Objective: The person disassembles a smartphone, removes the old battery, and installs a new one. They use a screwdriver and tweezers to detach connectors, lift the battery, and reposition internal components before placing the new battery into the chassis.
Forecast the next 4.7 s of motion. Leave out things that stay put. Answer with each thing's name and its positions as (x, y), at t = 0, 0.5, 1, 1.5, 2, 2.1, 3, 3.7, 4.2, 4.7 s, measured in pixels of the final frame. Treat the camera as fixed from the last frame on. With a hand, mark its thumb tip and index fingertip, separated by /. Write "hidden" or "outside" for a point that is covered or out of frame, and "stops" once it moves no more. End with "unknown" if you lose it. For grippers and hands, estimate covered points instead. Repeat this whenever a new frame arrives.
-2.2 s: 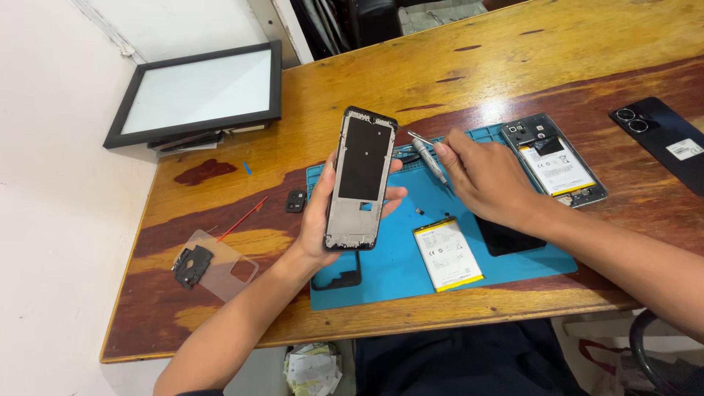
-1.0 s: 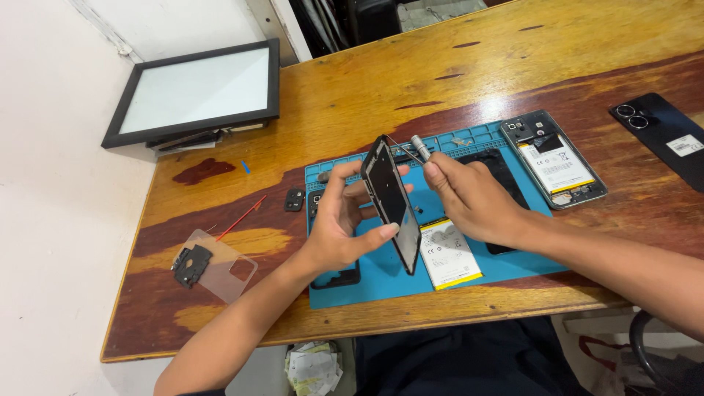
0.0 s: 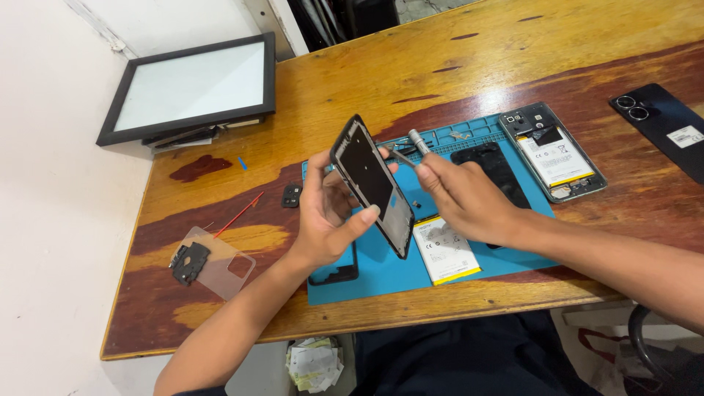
phone chassis with circuit board and orange flex cable: (373, 187) (336, 161) (306, 147) (297, 145) (301, 148) (304, 152) (299, 147) (297, 146) (298, 147) (308, 150)
thin silver pry tool: (405, 160) (398, 175) (399, 171) stops
left hand: (375, 211)/(350, 147) (331, 173)/(304, 123) (305, 164)/(259, 118) (298, 163)/(243, 119) (300, 164)/(245, 120) (302, 167)/(250, 125) (300, 165)/(249, 124) (299, 164)/(247, 124) (300, 165)/(250, 124) (312, 170)/(260, 127)

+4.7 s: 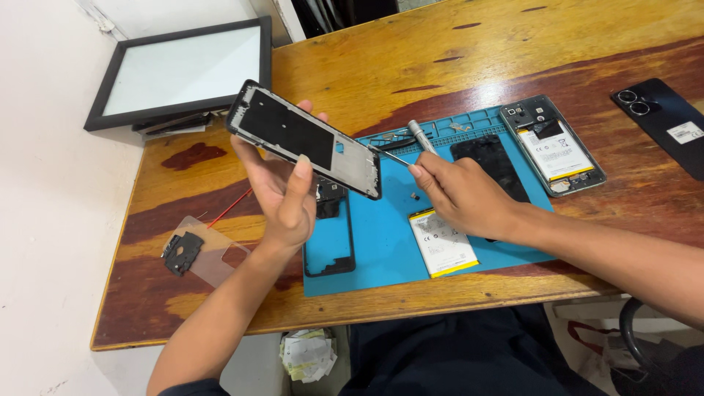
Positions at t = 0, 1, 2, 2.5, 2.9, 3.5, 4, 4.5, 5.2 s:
phone chassis with circuit board and orange flex cable: (305, 140) (341, 156) (372, 174) (374, 178) (396, 199) (396, 195) (362, 167) (349, 160) (372, 159)
thin silver pry tool: (396, 158) (395, 160) (404, 153) (405, 150) (405, 152) (401, 160) (391, 210) (392, 238) (430, 173)
left hand: (309, 161)/(256, 115) (344, 175)/(300, 123) (373, 189)/(350, 128) (370, 188)/(355, 131) (389, 209)/(391, 151) (388, 210)/(386, 149) (348, 178)/(342, 116) (332, 175)/(340, 111) (389, 194)/(373, 139)
right hand: (413, 171)/(428, 186) (411, 174)/(426, 188) (417, 168)/(431, 182) (417, 165)/(430, 179) (426, 163)/(434, 188) (422, 171)/(435, 199) (409, 214)/(436, 224) (408, 237)/(438, 230) (425, 189)/(456, 188)

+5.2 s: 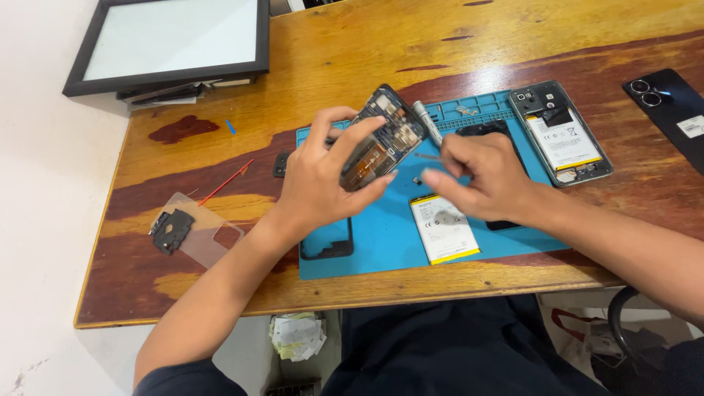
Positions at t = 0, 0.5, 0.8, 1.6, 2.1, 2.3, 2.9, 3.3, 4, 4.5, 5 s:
phone chassis with circuit board and orange flex cable: (374, 141) (367, 209) (381, 201) (381, 201) (389, 201) stops
thin silver pry tool: (432, 158) (427, 141) (421, 131) (427, 128) (425, 160) (426, 161) (423, 148) (391, 151) (382, 134) (379, 156) (383, 150)
left hand: (390, 178)/(376, 120) (400, 203)/(342, 130) (415, 194)/(361, 143) (389, 232)/(369, 131) (377, 262)/(375, 143) (380, 261)/(372, 141) (374, 256)/(374, 129) (363, 219)/(368, 140) (359, 209)/(364, 148) (363, 208)/(365, 150) (359, 184)/(350, 138)
right hand: (427, 175)/(459, 175) (427, 151)/(453, 164) (424, 145)/(451, 159) (422, 139)/(448, 152) (423, 192)/(432, 176) (425, 183)/(427, 175) (424, 175)/(426, 167) (381, 163)/(386, 154) (366, 136)/(365, 132) (355, 161)/(344, 148) (361, 139)/(381, 135)

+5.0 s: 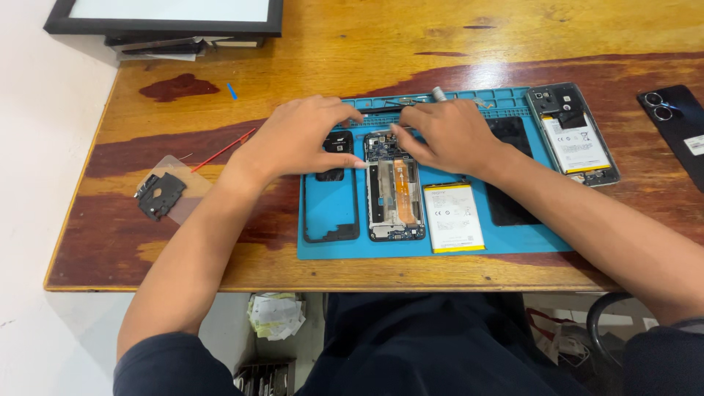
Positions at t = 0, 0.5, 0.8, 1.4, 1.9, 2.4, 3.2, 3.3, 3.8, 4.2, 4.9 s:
left hand: (361, 168)/(356, 120) (360, 170)/(360, 123) (361, 172)/(364, 127) (372, 157)/(363, 140) (369, 145)/(364, 143) (366, 154)/(361, 147) (350, 160)/(363, 152) (350, 163)/(367, 155) (339, 160)/(367, 159) (346, 156)/(370, 151) (352, 164)/(369, 155)
right hand: (371, 121)/(391, 120) (381, 105)/(402, 109) (381, 110)/(398, 111) (379, 114)/(394, 118) stops

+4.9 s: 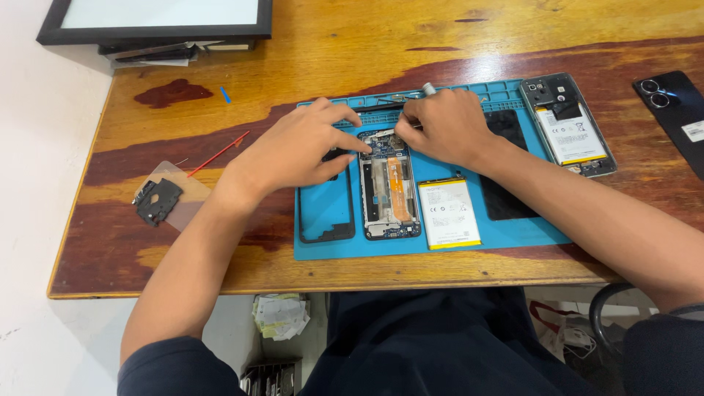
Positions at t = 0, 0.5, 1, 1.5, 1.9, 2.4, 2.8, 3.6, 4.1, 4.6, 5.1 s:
left hand: (348, 162)/(365, 153) (347, 163)/(361, 155) (351, 166)/(365, 151) (350, 165)/(363, 151) (349, 165)/(363, 152) (347, 164)/(364, 152) (347, 165)/(360, 156) (352, 167)/(360, 160) (352, 160)/(360, 155) (352, 158)/(355, 140) (355, 161)/(362, 143)

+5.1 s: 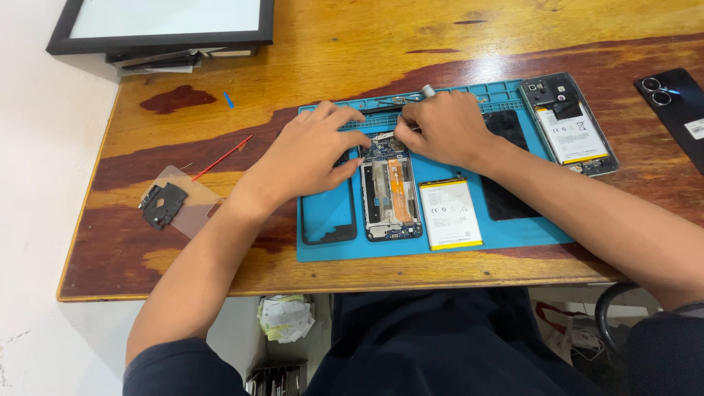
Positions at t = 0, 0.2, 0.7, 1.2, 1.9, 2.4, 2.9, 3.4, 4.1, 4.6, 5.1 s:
left hand: (357, 163)/(363, 145) (356, 154)/(364, 131) (354, 154)/(360, 146) (351, 152)/(347, 142) (367, 158)/(363, 151) (364, 171)/(364, 152) (367, 166)/(363, 155) (361, 163)/(359, 153) (354, 158)/(362, 148) (341, 151)/(362, 152) (345, 158)/(363, 157)

